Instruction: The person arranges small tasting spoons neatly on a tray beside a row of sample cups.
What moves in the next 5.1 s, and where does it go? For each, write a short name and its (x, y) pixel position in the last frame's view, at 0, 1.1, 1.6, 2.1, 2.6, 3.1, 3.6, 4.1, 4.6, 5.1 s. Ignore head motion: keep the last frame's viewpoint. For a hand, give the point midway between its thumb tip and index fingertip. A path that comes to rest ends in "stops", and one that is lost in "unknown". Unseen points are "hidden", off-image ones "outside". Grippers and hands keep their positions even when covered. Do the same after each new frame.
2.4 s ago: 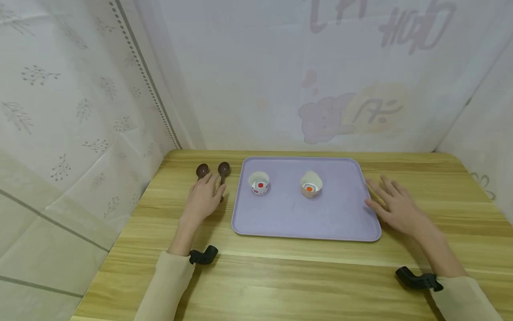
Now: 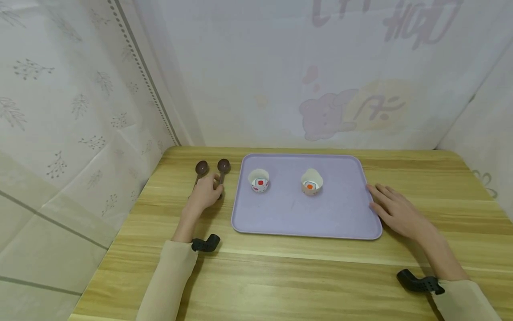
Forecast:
brown plastic measuring spoon: (222, 177) (221, 176) (221, 172) (223, 170) (228, 169) (235, 166) (244, 164) (253, 164) (260, 167) (266, 168)
left hand: (214, 183) (212, 183) (213, 180) (215, 178) (221, 177) (229, 175) (239, 174) (247, 175) (255, 179) (262, 180)

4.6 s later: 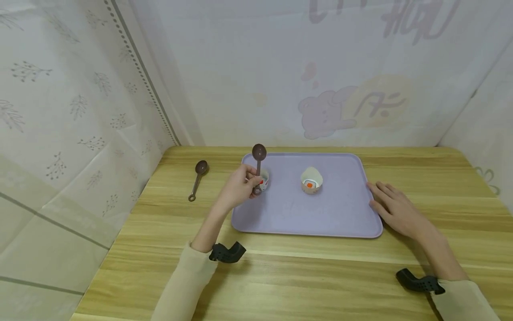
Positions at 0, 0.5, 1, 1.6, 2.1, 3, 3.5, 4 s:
brown plastic measuring spoon: (259, 166) (265, 168) (273, 169) (280, 172) (285, 176) (285, 184) stops
left hand: (254, 178) (261, 179) (267, 180) (274, 183) (279, 186) (279, 193) stops

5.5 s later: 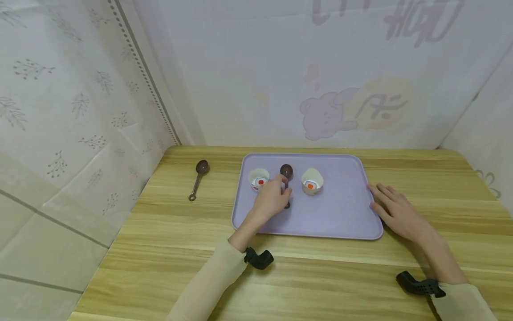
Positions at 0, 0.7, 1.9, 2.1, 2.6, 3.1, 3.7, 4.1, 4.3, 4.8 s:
left hand: (283, 186) (282, 176) (246, 160) (238, 159) (223, 160) (211, 163) (196, 168) (192, 172) (192, 174) (191, 178)

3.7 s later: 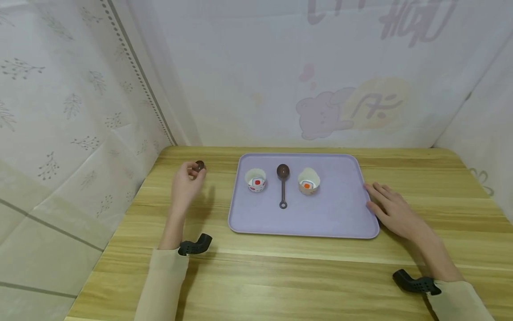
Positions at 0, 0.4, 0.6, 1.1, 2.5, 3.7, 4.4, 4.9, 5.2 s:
brown plastic measuring spoon: (197, 174) (197, 174) (197, 174) (195, 178) (196, 178) (200, 171) (205, 165) (211, 163) (216, 162)
left hand: (192, 168) (188, 172) (188, 174) (187, 179) (187, 183) (193, 176) (199, 170) (205, 168) (210, 167)

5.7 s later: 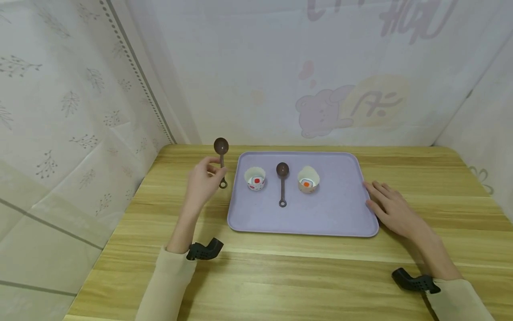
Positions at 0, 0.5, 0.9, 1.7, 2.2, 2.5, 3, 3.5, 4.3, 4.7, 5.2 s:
brown plastic measuring spoon: (222, 160) (231, 159) (240, 159) (258, 160) (269, 161) (275, 162) (284, 163) (294, 165) (311, 165) (320, 166) (330, 169)
left hand: (217, 165) (227, 165) (235, 165) (253, 168) (264, 169) (272, 170) (281, 172) (291, 173) (308, 173) (317, 173) (327, 175)

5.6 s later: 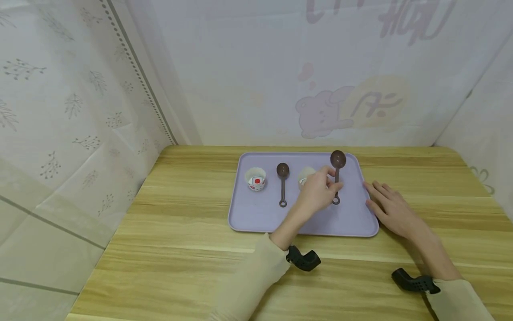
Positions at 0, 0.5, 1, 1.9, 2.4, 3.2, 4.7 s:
brown plastic measuring spoon: (337, 174) (347, 178) (345, 180) (339, 184) stops
left hand: (335, 180) (344, 185) (343, 187) (335, 191) stops

